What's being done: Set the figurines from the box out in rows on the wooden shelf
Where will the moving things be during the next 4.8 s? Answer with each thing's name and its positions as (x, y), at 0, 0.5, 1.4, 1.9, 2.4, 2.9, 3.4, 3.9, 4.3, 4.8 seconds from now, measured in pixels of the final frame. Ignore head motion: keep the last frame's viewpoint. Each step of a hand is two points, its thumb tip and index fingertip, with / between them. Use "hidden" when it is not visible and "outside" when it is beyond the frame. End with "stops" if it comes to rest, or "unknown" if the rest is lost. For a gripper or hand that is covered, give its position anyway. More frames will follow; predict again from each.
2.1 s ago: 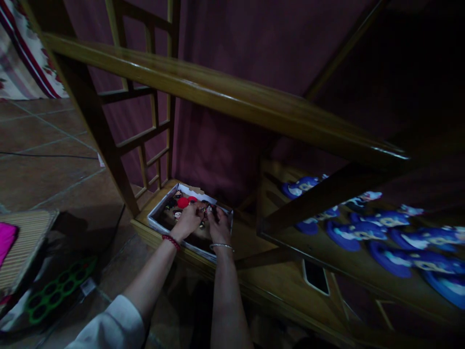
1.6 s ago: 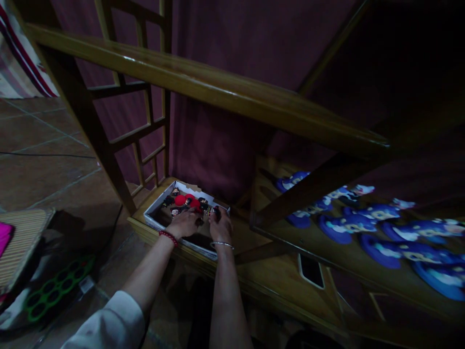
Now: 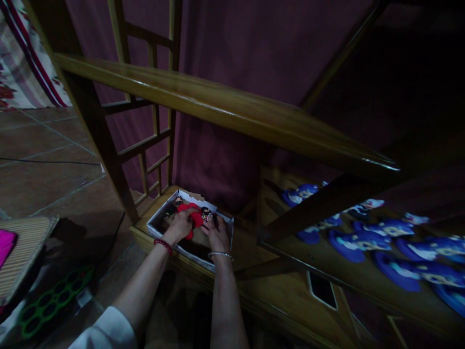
round red figurine base: (196, 219) (195, 219) (197, 215) (195, 208) (200, 212) stops
left hand: (190, 220)/(199, 211) (196, 228)/(200, 214) (199, 211)/(201, 207) (192, 202)/(201, 205) (199, 205)/(206, 210) (197, 206)/(204, 208) (198, 211)/(204, 208) stops
right hand: (210, 216)/(211, 212) (208, 216)/(209, 213) (213, 214)/(215, 213) (215, 213)/(219, 207) (212, 214)/(216, 206) (213, 214)/(216, 204) (213, 214)/(216, 204) (213, 215)/(216, 204) (211, 216)/(215, 205) (210, 217)/(214, 207)

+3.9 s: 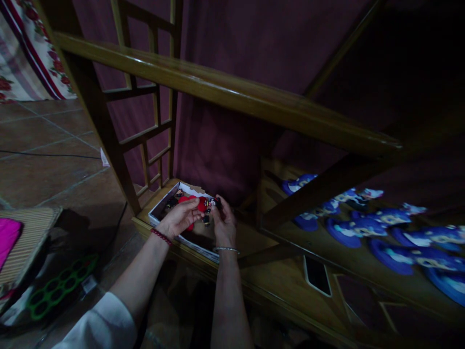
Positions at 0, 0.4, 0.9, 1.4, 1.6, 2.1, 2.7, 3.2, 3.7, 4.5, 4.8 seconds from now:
black-haired doll figurine: (213, 204) (214, 204) (214, 205) (214, 207) (214, 209) (217, 235) hidden hidden hidden hidden hidden
round red figurine base: (202, 205) (203, 205) (203, 206) (204, 207) (203, 211) (203, 236) hidden hidden hidden hidden hidden
left hand: (200, 201)/(203, 200) (201, 202)/(204, 202) (201, 202)/(204, 202) (202, 204)/(204, 204) (203, 206)/(204, 206) (205, 231)/(206, 229) unknown
right hand: (214, 206)/(217, 195) (212, 206)/(216, 196) (211, 208)/(215, 198) (211, 209)/(212, 200) (211, 211)/(211, 203) (214, 238)/(210, 226) unknown

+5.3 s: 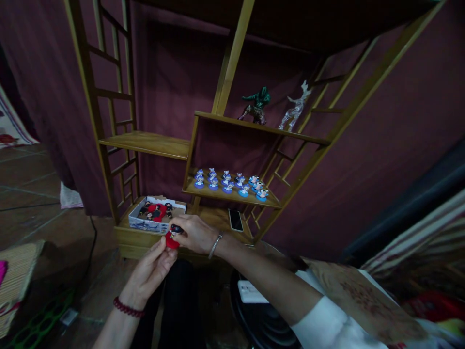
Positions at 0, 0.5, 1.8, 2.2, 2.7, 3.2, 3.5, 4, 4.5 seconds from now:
black-haired doll figurine: (175, 231) (173, 224) (152, 236) (147, 242) (148, 244) (149, 246) (148, 244) (146, 242) (142, 221)
round red figurine base: (171, 240) (170, 233) (151, 246) (146, 251) (147, 252) (148, 254) (147, 253) (144, 250) (140, 232)
left hand: (170, 240)/(172, 239) (166, 233)/(170, 231) (147, 246)/(149, 243) (145, 253)/(147, 250) (146, 252)/(148, 249) (147, 253)/(147, 250) (146, 252)/(147, 248) (142, 247)/(148, 247) (136, 230)/(142, 230)
right hand: (176, 235)/(168, 232) (174, 230)/(164, 220) (153, 241)/(147, 235) (147, 247)/(142, 243) (148, 247)/(143, 243) (148, 249)/(145, 247) (149, 249)/(143, 247) (148, 248)/(139, 237) (141, 229)/(138, 215)

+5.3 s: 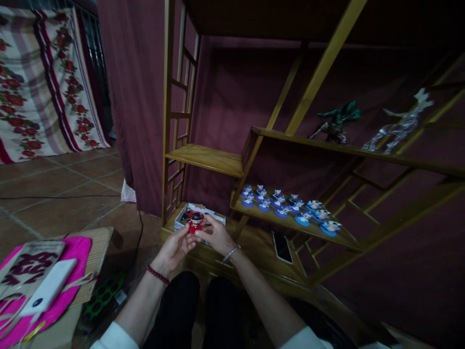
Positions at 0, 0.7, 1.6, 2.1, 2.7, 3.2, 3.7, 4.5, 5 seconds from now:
black-haired doll figurine: (195, 220) (198, 212) (197, 196) (197, 167) (198, 149) stops
round red figurine base: (195, 230) (198, 222) (197, 205) (195, 175) (196, 156) stops
left hand: (191, 225)/(197, 227) (193, 218)/(199, 219) (193, 200)/(197, 200) (185, 177)/(185, 168) (185, 161)/(190, 152) (186, 156)/(194, 150) (187, 154)/(196, 152) stops
right hand: (195, 232)/(196, 218) (196, 227)/(198, 217) (194, 207)/(197, 199) (191, 180)/(195, 171) (192, 160)/(197, 151) (196, 155)/(202, 143) (195, 157)/(201, 146) (196, 150)/(196, 143) (196, 152)/(197, 146)

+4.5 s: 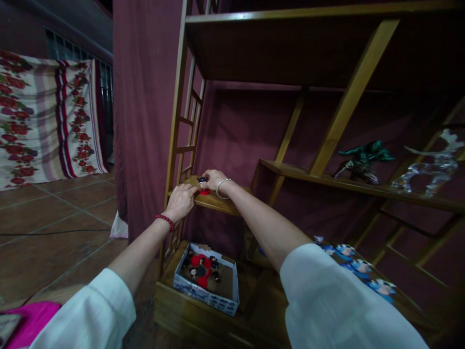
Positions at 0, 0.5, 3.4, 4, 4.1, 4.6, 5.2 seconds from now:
black-haired doll figurine: (203, 183) (203, 183) (199, 176) stops
round red figurine base: (204, 192) (204, 191) (198, 183) stops
left hand: (193, 193)/(200, 191) (193, 193)/(199, 193) (192, 194)/(194, 197) stops

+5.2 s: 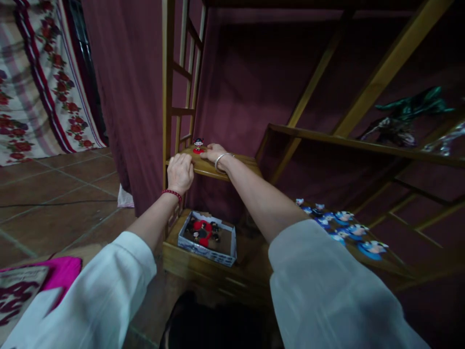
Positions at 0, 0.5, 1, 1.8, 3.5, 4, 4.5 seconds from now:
black-haired doll figurine: (215, 228) (215, 228) (215, 228) (215, 228) (225, 235) (225, 235) (219, 228)
left hand: (191, 164)/(193, 165) (191, 165)/(192, 165) (195, 189)/(194, 168) (199, 242)/(199, 240) (217, 229)/(219, 230) (217, 230)/(219, 228) unknown
right hand: (199, 157)/(206, 148) (199, 168)/(197, 162) (202, 203)/(192, 200) (214, 244)/(209, 242) (225, 237)/(221, 231) (226, 235)/(222, 230) (218, 234)/(217, 221)

